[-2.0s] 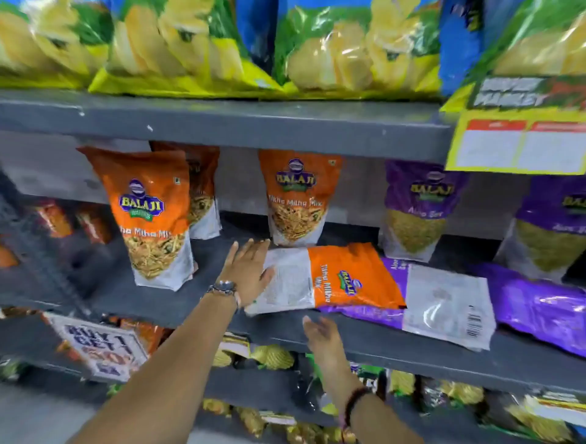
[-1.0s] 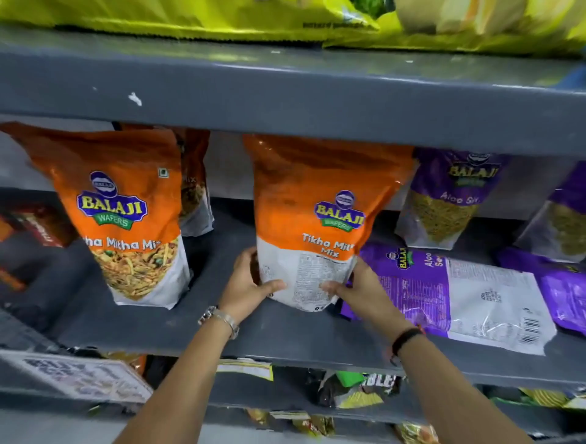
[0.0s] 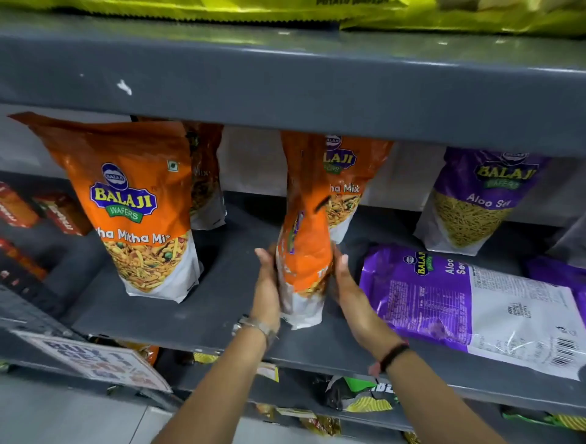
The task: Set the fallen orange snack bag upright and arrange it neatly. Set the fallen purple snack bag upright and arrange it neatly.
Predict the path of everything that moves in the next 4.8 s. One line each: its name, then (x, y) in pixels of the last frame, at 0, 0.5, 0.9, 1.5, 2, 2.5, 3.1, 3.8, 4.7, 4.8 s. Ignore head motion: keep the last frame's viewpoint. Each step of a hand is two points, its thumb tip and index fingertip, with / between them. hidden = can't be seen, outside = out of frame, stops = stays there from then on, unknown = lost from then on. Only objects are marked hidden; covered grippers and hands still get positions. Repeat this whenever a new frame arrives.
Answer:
orange Balaji Tikha Mitha Mix bag: (305, 245) (300, 227) (307, 224) (299, 227) stops
purple Balaji Aloo Sev bag: (472, 307) (472, 307) (472, 307) (459, 305) (470, 293) (493, 245) (522, 254) (537, 254) (580, 254) (580, 254)
purple Balaji Aloo Sev bag: (566, 276) (566, 276) (566, 276) (566, 276) (566, 276) (566, 276) (566, 276) (566, 276) outside outside
left hand: (261, 244)/(292, 237) (250, 258)/(230, 247) (290, 269)/(264, 237) (404, 327)/(385, 321) (473, 316)/(455, 296) (451, 256)/(460, 248) (467, 300)/(454, 278) (500, 278)/(464, 252) outside outside
right hand: (336, 255)/(315, 242) (349, 265)/(346, 241) (312, 285)/(331, 252) (481, 274)/(472, 257) (503, 290)/(495, 276) (504, 291)/(518, 270) (562, 280)/(508, 267) (564, 297)/(553, 276) outside outside

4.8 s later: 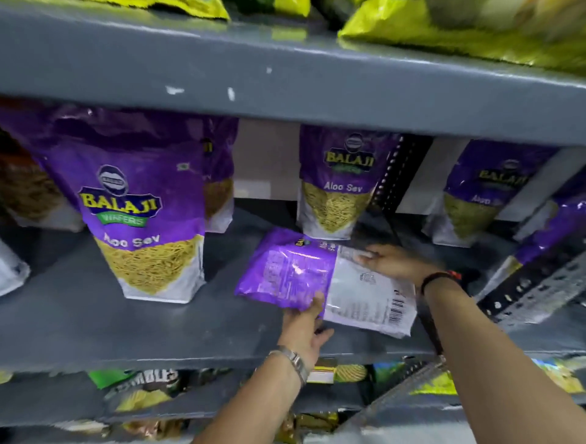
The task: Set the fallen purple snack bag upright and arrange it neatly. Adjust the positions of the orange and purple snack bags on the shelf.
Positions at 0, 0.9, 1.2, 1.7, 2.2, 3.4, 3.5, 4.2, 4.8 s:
purple Balaji Aloo Sev bag: (128, 206) (128, 206) (128, 206) (128, 206) (128, 206) (128, 206) (128, 206) (153, 220) (160, 223)
purple Balaji Aloo Sev bag: (328, 282) (342, 222) (349, 229) (337, 230) (338, 226) (364, 236) stops
left hand: (324, 297)/(314, 289) (301, 254)/(310, 252) (304, 267)/(316, 252) (296, 255)/(304, 242) (317, 300)/(296, 253) (259, 300)/(233, 264) (199, 301)/(172, 269) (142, 313)/(140, 291) (153, 315)/(140, 290)
right hand: (349, 257)/(355, 247) (391, 252)/(351, 252) (378, 253)/(340, 259) (369, 270)/(352, 248) (339, 297)/(374, 262) (331, 333)/(329, 328) (276, 328)/(272, 316) (189, 311)/(215, 277) (188, 314)/(211, 277)

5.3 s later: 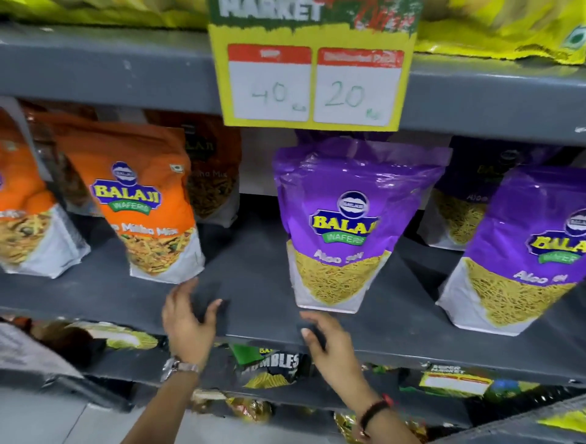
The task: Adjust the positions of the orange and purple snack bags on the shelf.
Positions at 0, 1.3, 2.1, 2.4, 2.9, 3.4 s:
orange Balaji Tikha Mitha Mix bag: (137, 201) (160, 212) (153, 208) stops
left hand: (218, 302)/(196, 282) (148, 288)/(140, 260) (95, 280)/(77, 260) (26, 282)/outside (25, 276)/(18, 241) (21, 277)/(14, 242)
right hand: (303, 330)/(297, 315) (175, 298)/(202, 268) (157, 308)/(161, 294) (70, 290)/(110, 252) (42, 278)/(79, 246) (37, 282)/(81, 248)

